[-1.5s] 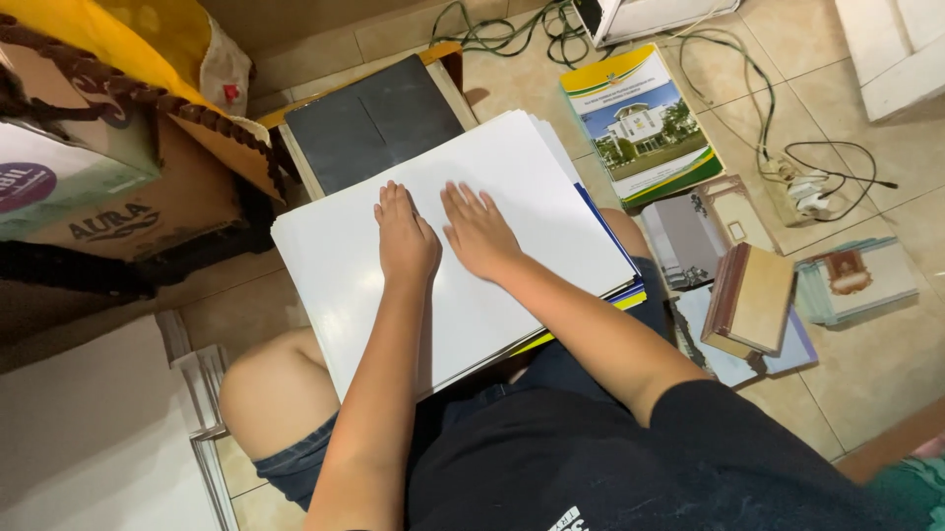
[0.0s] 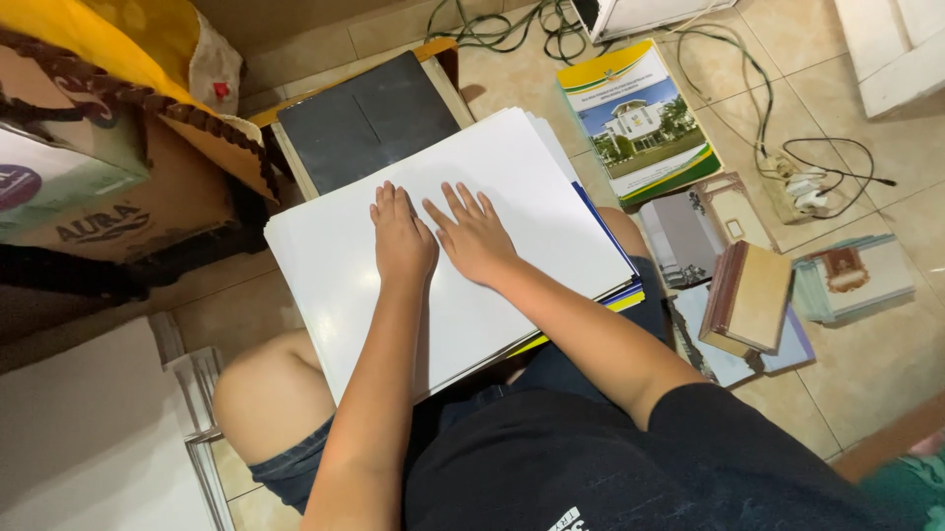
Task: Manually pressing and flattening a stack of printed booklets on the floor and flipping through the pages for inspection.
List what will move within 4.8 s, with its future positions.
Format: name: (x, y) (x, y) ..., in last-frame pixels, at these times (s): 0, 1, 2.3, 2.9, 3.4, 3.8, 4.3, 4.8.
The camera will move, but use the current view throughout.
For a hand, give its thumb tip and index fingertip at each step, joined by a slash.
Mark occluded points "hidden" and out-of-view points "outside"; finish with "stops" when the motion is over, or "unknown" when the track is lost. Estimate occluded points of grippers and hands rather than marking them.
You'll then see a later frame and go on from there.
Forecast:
left hand: (412, 220)/(399, 191) (411, 221)/(400, 193) (424, 221)/(416, 193) (431, 198)/(409, 172) (438, 223)/(419, 195) (450, 229)/(431, 200) (428, 219)/(408, 186) (427, 223)/(408, 189)
right hand: (440, 230)/(427, 203) (435, 221)/(422, 196) (467, 218)/(455, 191) (467, 212)/(453, 188) (463, 216)/(448, 191) (469, 216)/(451, 191) (578, 202)/(572, 195) (624, 208)/(630, 193)

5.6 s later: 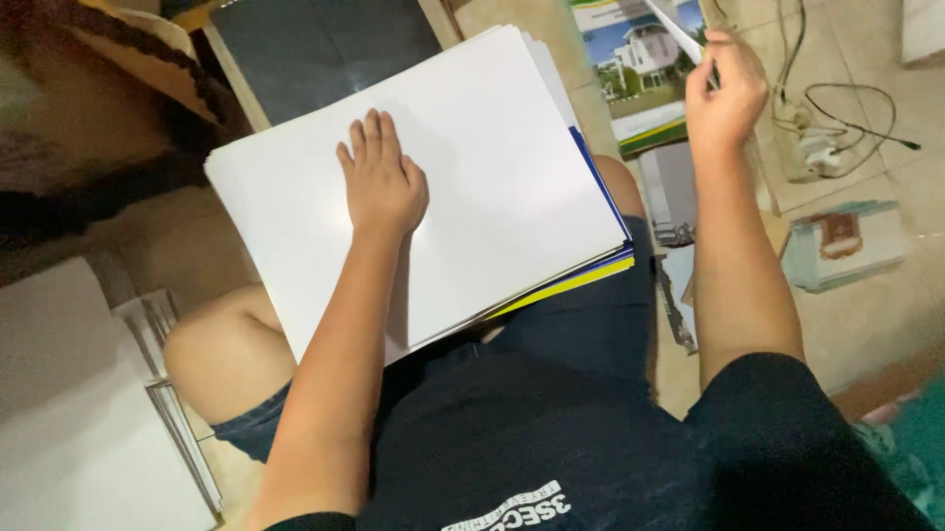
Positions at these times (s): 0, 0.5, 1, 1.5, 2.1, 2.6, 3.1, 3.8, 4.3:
yellow-green folder with building photo: (679, 32) (520, 200) (500, 166) (488, 176) (479, 158) (413, 221) (419, 204) stops
left hand: (402, 162)/(379, 117) (415, 188)/(405, 147) (437, 208)/(409, 161) (439, 210)/(409, 161) (420, 199)/(411, 161) (191, 197)/(174, 165) (385, 165)/(366, 133) stops
right hand: (707, 64)/(707, 53) (500, 310)/(500, 288) (598, 181)/(603, 172) (589, 175)/(583, 148) (528, 169)/(513, 153) (424, 233)/(417, 187) (431, 216)/(413, 181) (428, 230)/(420, 191) (396, 162)/(387, 124)

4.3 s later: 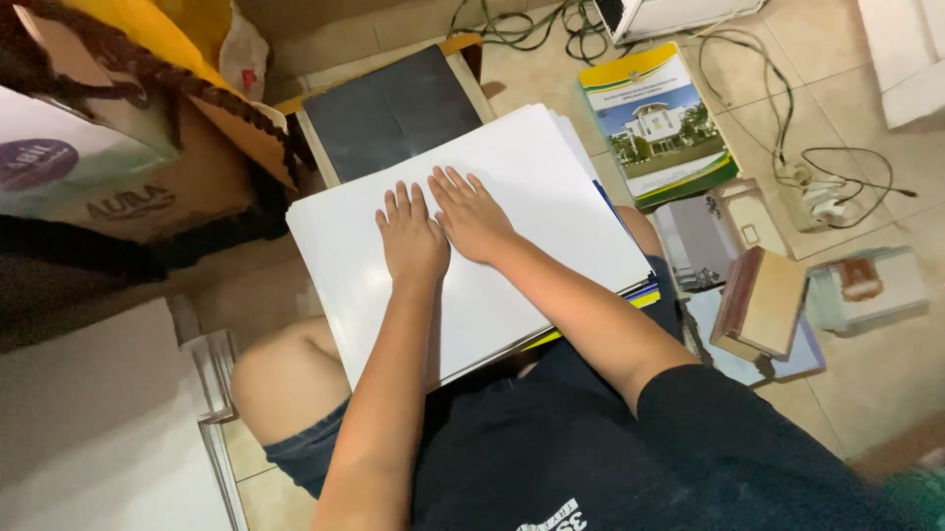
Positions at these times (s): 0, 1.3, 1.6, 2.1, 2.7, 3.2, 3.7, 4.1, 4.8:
left hand: (427, 220)/(416, 189) (426, 226)/(414, 191) (422, 227)/(412, 193) (418, 229)/(411, 194) (457, 241)/(432, 209) (442, 192)/(421, 167) (420, 214)/(405, 177) (419, 217)/(405, 180) (423, 225)/(399, 185)
right hand: (439, 213)/(431, 181) (445, 225)/(438, 191) (437, 216)/(432, 181) (439, 237)/(429, 201) (500, 202)/(508, 174) (503, 205)/(511, 175) (476, 278)/(470, 239) (435, 219)/(433, 184) (434, 225)/(428, 187)

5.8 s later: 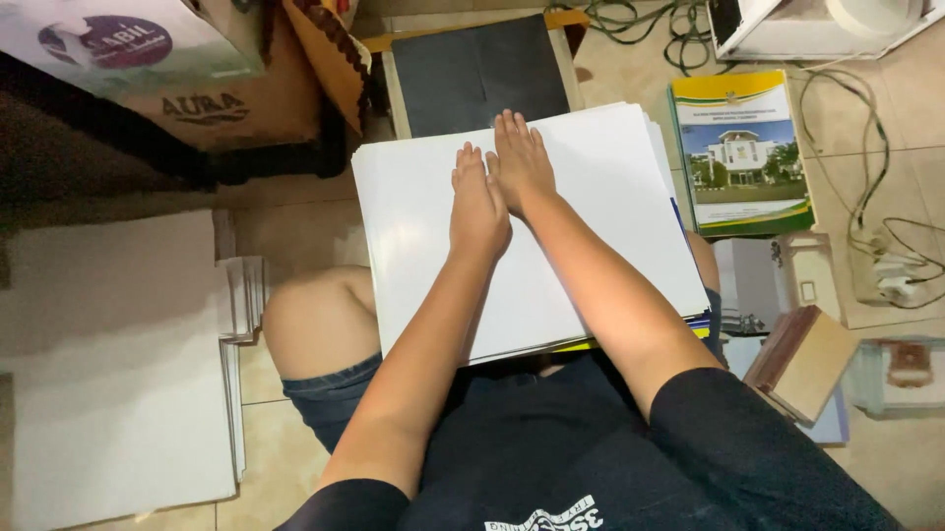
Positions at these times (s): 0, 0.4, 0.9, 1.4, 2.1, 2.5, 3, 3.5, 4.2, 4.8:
yellow-green folder with building photo: (740, 152) (740, 152) (740, 152) (740, 152) (740, 152) (740, 152) (749, 148) (743, 145) (654, 203) (619, 222)
left hand: (487, 178)/(477, 152) (498, 186)/(482, 154) (527, 195)/(514, 163) (542, 247)/(533, 212) (539, 211)/(532, 177) (526, 199)/(520, 166) (529, 205)/(522, 171) (529, 204)/(521, 170) (527, 206)/(520, 173) (536, 229)/(520, 188)
right hand: (491, 150)/(501, 119) (574, 175)/(596, 147) (565, 177)/(583, 148) (566, 172)/(580, 144) (570, 171)/(586, 143) (540, 283)/(536, 242) (692, 217)/(700, 215) (697, 222)/(709, 211) (630, 279)/(627, 280) (707, 247)/(702, 240)

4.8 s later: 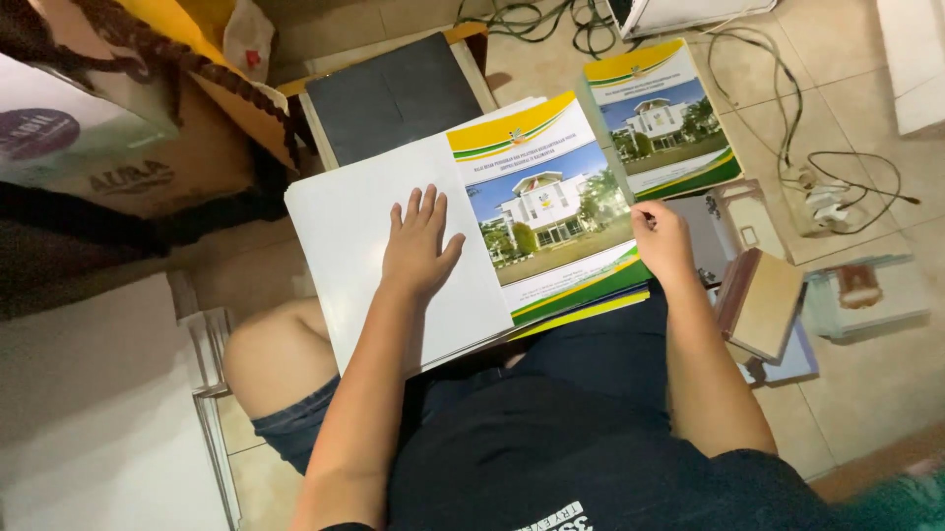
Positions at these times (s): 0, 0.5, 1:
yellow-green folder with building photo: (546, 211) (526, 203) (528, 210)
right hand: (634, 219)/(629, 213) (617, 210)/(608, 190) (620, 218)/(608, 198)

